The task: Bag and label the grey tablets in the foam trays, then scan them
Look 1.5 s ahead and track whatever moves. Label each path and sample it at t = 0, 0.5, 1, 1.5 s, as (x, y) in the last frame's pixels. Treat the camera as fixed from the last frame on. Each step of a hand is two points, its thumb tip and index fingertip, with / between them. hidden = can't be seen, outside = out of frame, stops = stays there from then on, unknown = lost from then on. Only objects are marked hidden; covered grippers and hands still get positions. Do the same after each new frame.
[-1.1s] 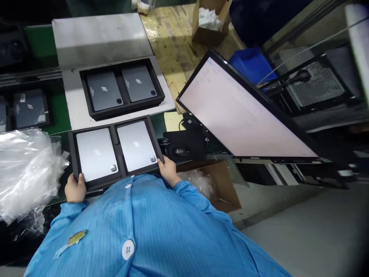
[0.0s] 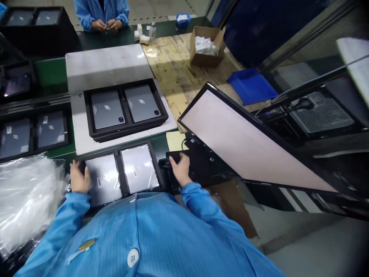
grey tablet: (140, 168) (132, 171) stops
black and green barcode scanner: (167, 163) (156, 153) (109, 182) (107, 184)
clear plastic bag: (140, 168) (132, 171) stops
left hand: (86, 165)/(79, 158) (87, 185)/(84, 179) (91, 183)/(87, 177) (87, 183)/(84, 177)
right hand: (170, 155)/(178, 153) (149, 164)/(151, 162) (112, 188)/(111, 182) (111, 190)/(109, 184)

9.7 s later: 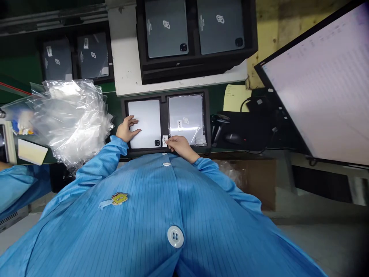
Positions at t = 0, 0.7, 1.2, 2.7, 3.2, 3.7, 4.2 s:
grey tablet: (144, 124) (144, 122) (137, 115) (151, 120) stops
clear plastic bag: (187, 120) (187, 120) (187, 120) (174, 113) (132, 116) (81, 120) hidden
small white barcode label: (165, 141) (168, 137) (147, 122) hidden hidden hidden hidden
small white barcode label: (179, 125) (179, 125) (179, 125) (179, 125) (180, 122) (182, 123) (218, 137)
left hand: (140, 131)/(133, 117) (155, 144)/(161, 130) (142, 122)/(140, 120) (165, 120)/(159, 125) unknown
right hand: (161, 141)/(168, 145) (164, 136)/(171, 142) (148, 125)/(148, 127) (186, 129)/(188, 130) (176, 125)/(181, 127) (179, 124)/(184, 128) (214, 136)/(217, 144)

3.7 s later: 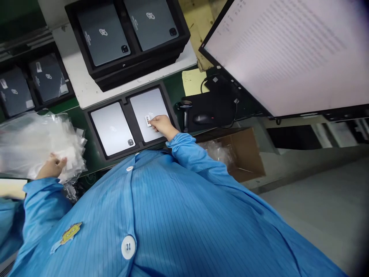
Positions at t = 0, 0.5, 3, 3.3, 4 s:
black foam tray: (131, 122) (131, 122) (121, 27) stops
grey tablet: (112, 129) (112, 129) (98, 39) (98, 35) (98, 35)
grey tablet: (150, 115) (150, 114) (147, 13) stops
black and green barcode scanner: (185, 109) (185, 109) (185, 109) (185, 109) (124, 126)
small white barcode label: (148, 121) (180, 125) hidden hidden hidden
left hand: (65, 152)/(55, 165) (164, 128)/(167, 122) (85, 63)/(82, 64) (78, 90)/(77, 92) (103, 140)/(99, 135)
right hand: (147, 123)/(151, 125) (177, 125)/(183, 132) unknown

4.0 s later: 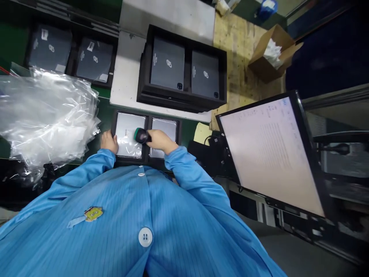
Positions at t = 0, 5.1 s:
black and green barcode scanner: (142, 136) (190, 144)
right hand: (147, 142)/(145, 139) (183, 148)/(186, 146)

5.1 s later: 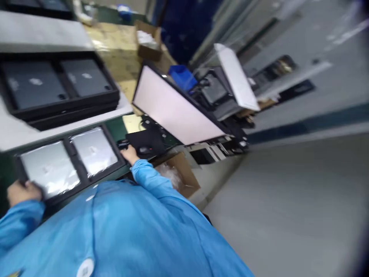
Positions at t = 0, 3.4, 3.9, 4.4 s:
black and green barcode scanner: (123, 145) (121, 156) stops
clear plastic bag: (51, 169) (32, 181) hidden hidden
left hand: (30, 183)/(25, 181) (18, 206)/(21, 209) unknown
right hand: (121, 151)/(123, 148) (53, 176)/(53, 178) (54, 176)/(53, 178) (53, 175)/(55, 176)

